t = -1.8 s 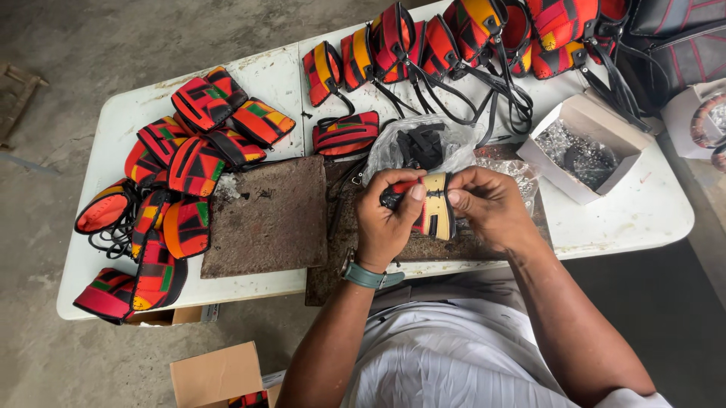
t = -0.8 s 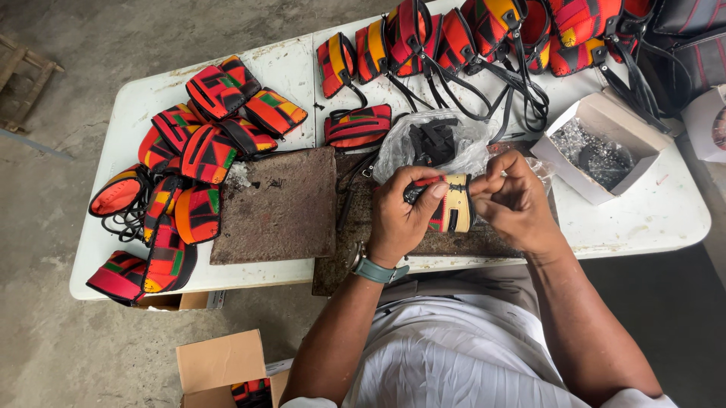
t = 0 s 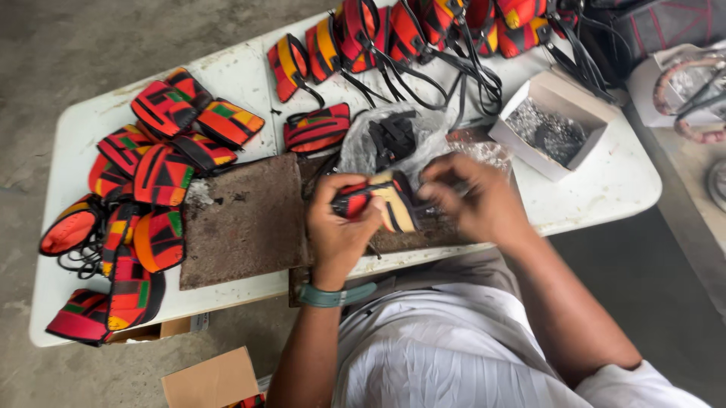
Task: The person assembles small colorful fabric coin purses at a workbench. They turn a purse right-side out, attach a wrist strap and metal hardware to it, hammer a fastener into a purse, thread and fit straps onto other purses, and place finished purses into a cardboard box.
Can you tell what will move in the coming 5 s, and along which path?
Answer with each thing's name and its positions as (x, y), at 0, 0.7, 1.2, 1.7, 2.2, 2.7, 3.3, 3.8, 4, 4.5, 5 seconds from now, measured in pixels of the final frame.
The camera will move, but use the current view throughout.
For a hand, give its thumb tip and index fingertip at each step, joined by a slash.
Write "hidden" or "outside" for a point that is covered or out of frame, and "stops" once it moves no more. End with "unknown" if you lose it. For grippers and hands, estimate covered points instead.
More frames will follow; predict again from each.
patterned coin purse with cream band: (383, 202) (379, 211) (353, 223) (339, 238) (359, 245) (356, 255) (330, 251) (312, 274) (318, 291) (215, 261) (186, 267)
crimson patterned purse with front zipper: (316, 128) (316, 128) (316, 128) (316, 128) (316, 128) (316, 128) (316, 128) (316, 128) (316, 128) (316, 128) (267, 167)
left hand: (380, 201)/(360, 180) (361, 235)/(344, 213) (263, 273)/(245, 247) (219, 337)/(203, 315) outside/(182, 397) (234, 382)/(208, 357) (201, 395)/(162, 370) outside/(105, 407) outside/(161, 398) (93, 386)/(51, 349) (113, 230)/(118, 224)
right hand: (429, 195)/(432, 184) (464, 200)/(457, 192) (410, 226)/(410, 217) (393, 279)/(392, 263) (296, 347)/(299, 326) (282, 347)/(301, 331) (242, 370)/(254, 345) outside/(204, 388) outside/(203, 397) (224, 341)/(214, 333) (192, 332)/(189, 324)

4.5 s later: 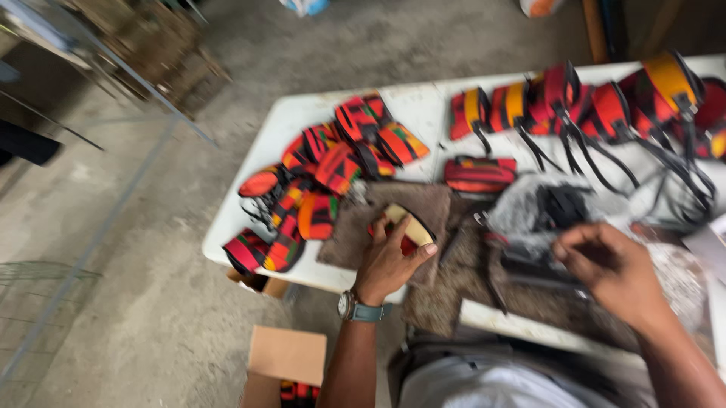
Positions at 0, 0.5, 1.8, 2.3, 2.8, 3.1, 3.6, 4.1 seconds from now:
patterned coin purse with cream band: (405, 229) (416, 252) stops
crimson patterned purse with front zipper: (479, 175) (464, 156) (490, 230) (425, 181) (455, 182) stops
black wrist strap with metal ring: (470, 216) (470, 216) (470, 216) (470, 216) (450, 192) (463, 208) (492, 244) (535, 297)
left hand: (430, 248)/(402, 211) (454, 150)/(453, 149) (462, 220)/(461, 192) (420, 158)/(415, 155) (448, 174)/(440, 174) (460, 201)/(460, 203) (455, 197)/(453, 199) (534, 298)/(527, 304)
right hand: (564, 255)/(561, 244) (522, 240)/(522, 233) (517, 247)/(519, 227) (532, 232)/(538, 215) (539, 212)/(541, 203) (579, 227)/(582, 218) (588, 266)/(591, 261) (576, 271)/(568, 260)

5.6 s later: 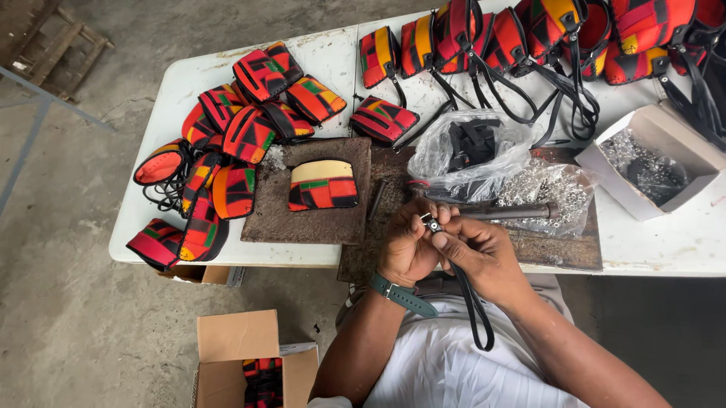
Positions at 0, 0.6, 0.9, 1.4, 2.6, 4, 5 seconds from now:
black wrist strap with metal ring: (468, 292) (414, 278) (413, 289) (408, 293) (415, 274) (468, 226) (488, 238)
small black leather tab: hidden hidden hidden hidden (482, 128) (497, 174) (512, 198)
left hand: (416, 223)/(431, 215) (455, 221)/(456, 227) (470, 237)/(468, 245) (471, 245)/(471, 251) (429, 223)/(436, 225) (475, 188)/(484, 187) (494, 208)/(504, 203)
right hand: (441, 241)/(434, 242) (481, 221)/(479, 219) (484, 233)/(481, 225) (499, 240)/(494, 235) (484, 133)/(474, 124) (499, 184)/(504, 170) (513, 173)/(517, 163)

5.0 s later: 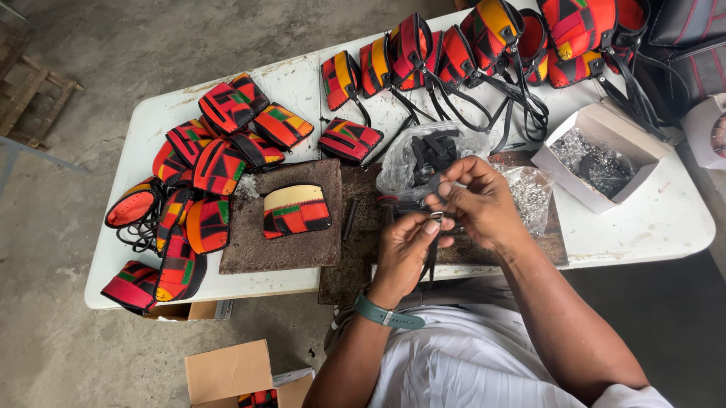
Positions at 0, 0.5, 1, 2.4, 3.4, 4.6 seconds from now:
patterned coin purse with cream band: (296, 211) (296, 211) (296, 211) (296, 211) (296, 215) (393, 200)
black wrist strap with metal ring: (432, 252) (397, 271) (398, 262) (391, 253) (429, 277) (413, 287)
small black leather tab: (447, 213) (414, 224) (424, 229) (416, 246) (427, 192) (388, 227)
left hand: (431, 224)/(440, 218) (398, 231)/(405, 217) (415, 238)/(418, 223) (399, 259)/(397, 240) (307, 182)/(286, 187) (380, 233)/(387, 223)
right hand: (445, 189)/(448, 179) (425, 237)/(419, 222) (434, 238)/(436, 233) (422, 256)/(422, 240) (429, 201)/(416, 191) (394, 231)/(418, 202)

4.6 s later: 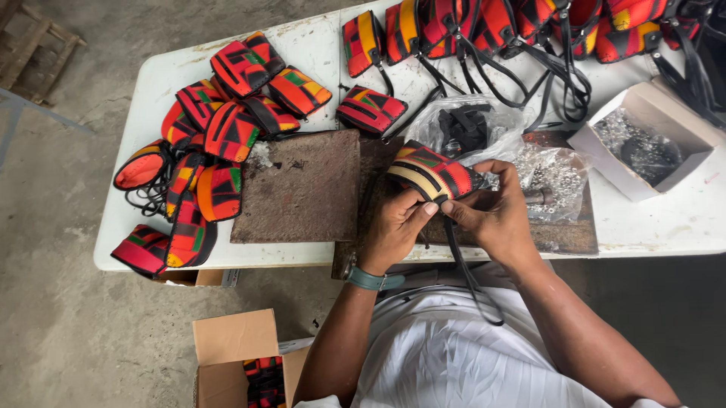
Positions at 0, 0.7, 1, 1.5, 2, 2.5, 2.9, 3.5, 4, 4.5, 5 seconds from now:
patterned coin purse with cream band: (430, 172) (462, 173) (475, 173) (464, 170) (483, 163) (467, 162) (477, 176) (515, 212) (492, 202) (501, 198) (479, 189)
black wrist strap with metal ring: (467, 270) (482, 259) (491, 255) (467, 264) (509, 256) (521, 236) (538, 253) (553, 303) (551, 88) (480, 127) (437, 101)
small black leather tab: (441, 201) (462, 196) (476, 203) (452, 183) (486, 186) (492, 191) (523, 216) (497, 198) (476, 182) (483, 173) (469, 171)
left hand: (433, 207)/(440, 196) (457, 195)/(458, 193) (476, 205)/(473, 202) (450, 174)/(451, 178) (475, 182)/(479, 182) (487, 193)/(486, 189) (522, 219)/(520, 214) (476, 196)/(490, 188) (479, 209)/(479, 197) (486, 202)/(490, 188) (467, 189)/(467, 185)
right hand: (448, 205)/(477, 173) (661, 148)/(665, 139) (661, 117)/(662, 116) (647, 128)/(654, 121) (517, 198)/(519, 192) (502, 196)/(531, 176) (531, 212)/(530, 174) (543, 236)/(545, 182) (525, 175)/(515, 168) (525, 175)/(535, 141) (500, 200)/(490, 178)

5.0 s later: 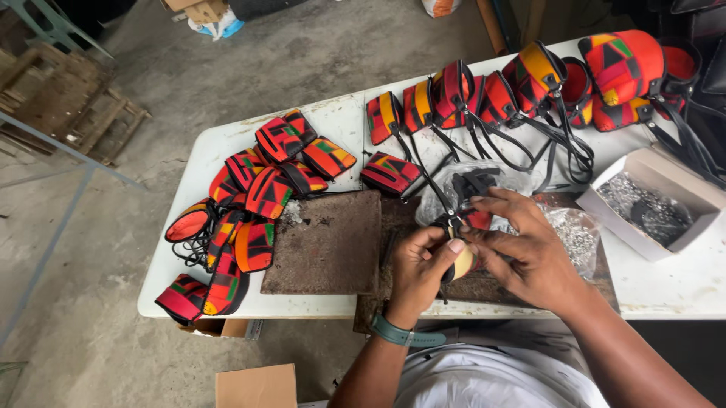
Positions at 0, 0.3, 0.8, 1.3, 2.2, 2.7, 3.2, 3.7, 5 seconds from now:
patterned coin purse with cream band: (464, 244) (459, 243) (469, 265) (486, 248) (484, 264) (488, 251) (484, 250) (487, 275) (375, 360)
black wrist strap with metal ring: (428, 176) (449, 173) (458, 189) (458, 201) (462, 200) (460, 196) (449, 195) (500, 207) (429, 324)
small black leather tab: (456, 229) (460, 230) (444, 237) (465, 234) (468, 251) (485, 254) (490, 258) (506, 280) (380, 338)
short metal punch rod: (388, 248) (388, 248) (388, 248) (388, 248) (388, 248) (388, 248) (388, 248) (388, 248) (383, 231)
left hand: (457, 244)/(458, 240) (459, 245)/(461, 238) (441, 247)/(444, 246) (467, 250)/(466, 247) (467, 263)/(467, 260) (483, 270)/(485, 262) (488, 274)/(484, 265) (504, 296)/(500, 290) (371, 255)/(368, 253)
right hand: (480, 253)/(470, 235) (473, 249)/(472, 231) (571, 219)/(576, 205) (661, 218)/(659, 226) (494, 285)/(500, 275) (499, 275)/(523, 268) (501, 271)/(523, 252) (503, 287)/(515, 252) (406, 378)/(390, 361)

